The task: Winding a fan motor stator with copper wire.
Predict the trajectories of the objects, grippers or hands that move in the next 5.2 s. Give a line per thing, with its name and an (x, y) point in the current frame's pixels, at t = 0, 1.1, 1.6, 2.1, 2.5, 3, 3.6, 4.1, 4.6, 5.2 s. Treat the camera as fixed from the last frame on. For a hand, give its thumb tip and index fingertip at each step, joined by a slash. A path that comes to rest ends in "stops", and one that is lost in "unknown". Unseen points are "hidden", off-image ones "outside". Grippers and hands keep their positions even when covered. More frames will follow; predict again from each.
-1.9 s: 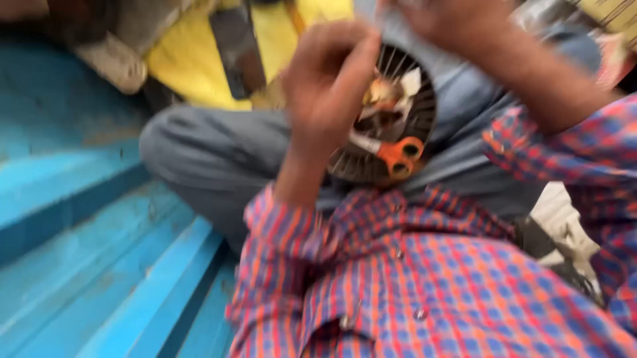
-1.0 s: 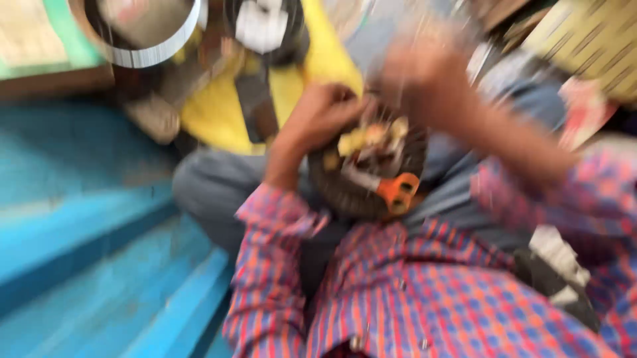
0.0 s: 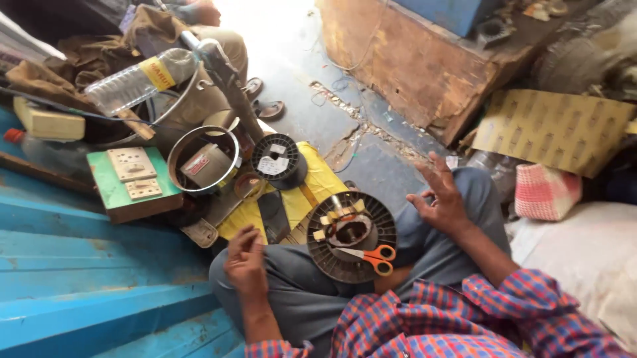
right hand: (405, 196)/(413, 165) (398, 228)/(395, 208) (399, 231)/(396, 213) (399, 231)/(396, 215) (398, 231)/(395, 214) (398, 230)/(395, 214) (398, 231)/(394, 214) (399, 230)/(396, 213) (400, 235)/(396, 218) (399, 235)/(397, 218)

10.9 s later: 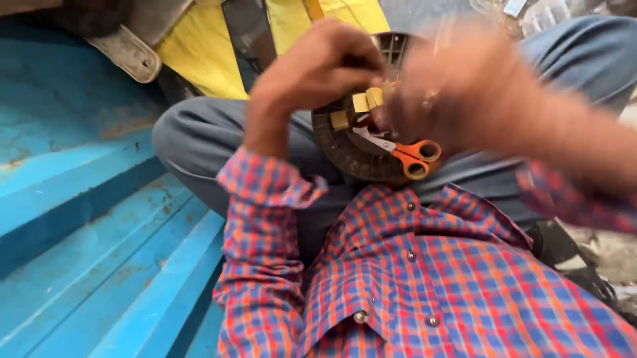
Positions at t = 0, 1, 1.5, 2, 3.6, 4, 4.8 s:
fan motor stator: (376, 107) (400, 109) (388, 102) (382, 100) (397, 111) (383, 102) (383, 102)
left hand: (375, 60)/(370, 50) (393, 122)/(395, 113) (376, 70)/(379, 62) (379, 52)/(366, 50) (390, 48)/(382, 41) (391, 124)/(394, 114) (386, 122)/(384, 112)
right hand: (400, 98)/(430, 91) (417, 56)/(420, 45) (435, 129)/(432, 123) (395, 34)/(406, 21) unknown

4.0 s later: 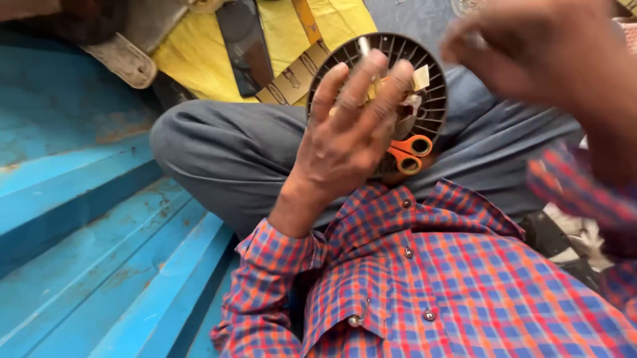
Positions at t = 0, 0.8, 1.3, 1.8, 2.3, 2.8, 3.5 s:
fan motor stator: (403, 101) (403, 101) (403, 101) (374, 108) (377, 93) stops
left hand: (390, 119)/(394, 108) (386, 116)/(384, 106) (377, 97)/(384, 78) (375, 38)/(366, 30) (375, 115)/(382, 99) (393, 36)/(382, 29) (400, 79)/(396, 69)
right hand: (458, 49)/(460, 44) (390, 44)/(390, 37) (443, 122)/(436, 120) (397, 35)/(402, 25) (443, 146)/(434, 135) (413, 7)/outside (443, 24)/(449, 9)

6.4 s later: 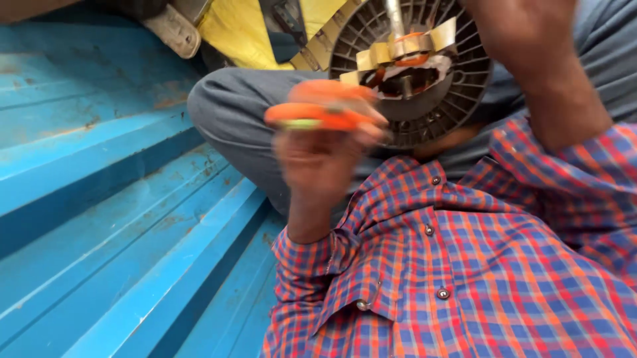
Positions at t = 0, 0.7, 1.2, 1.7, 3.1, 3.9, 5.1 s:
orange-handled scissors: (323, 115) (399, 130) (409, 130) (407, 117) (409, 126) stops
fan motor stator: (404, 65) (390, 48) (382, 45) (387, 44) (400, 72) (408, 72) (412, 60)
left hand: (378, 134)/(365, 119) (413, 106)/(390, 106) (420, 102)/(404, 106) (414, 94)/(395, 84) (402, 29)/(399, 17) (409, 12)/(399, 11) outside
right hand: (440, 37)/(463, 2) (401, 60)/(398, 55) (406, 44)/(409, 41) (405, 57)/(409, 50) (454, 62)/(451, 51) (432, 53)/(443, 35) unknown

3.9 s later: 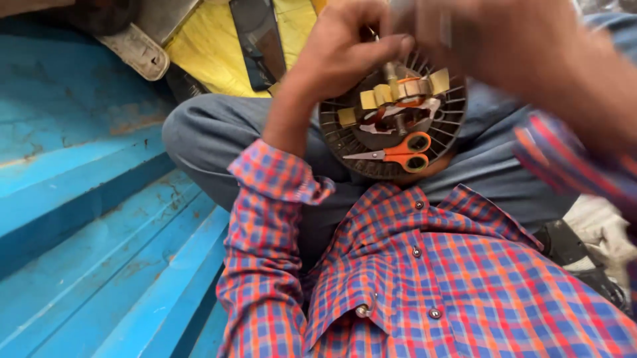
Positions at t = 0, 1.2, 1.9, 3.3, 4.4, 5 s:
fan motor stator: (398, 101) (406, 92) (399, 100) (400, 91) (385, 88) (375, 80)
large black ribbed plastic spool: (394, 121) (394, 121) (394, 121) (394, 121) (379, 101) (369, 92)
left hand: (398, 49)/(387, 48) (410, 36)/(405, 24) (399, 39)/(389, 31) (329, 70)/(326, 62) (387, 79)/(380, 75) (373, 75)/(370, 69)

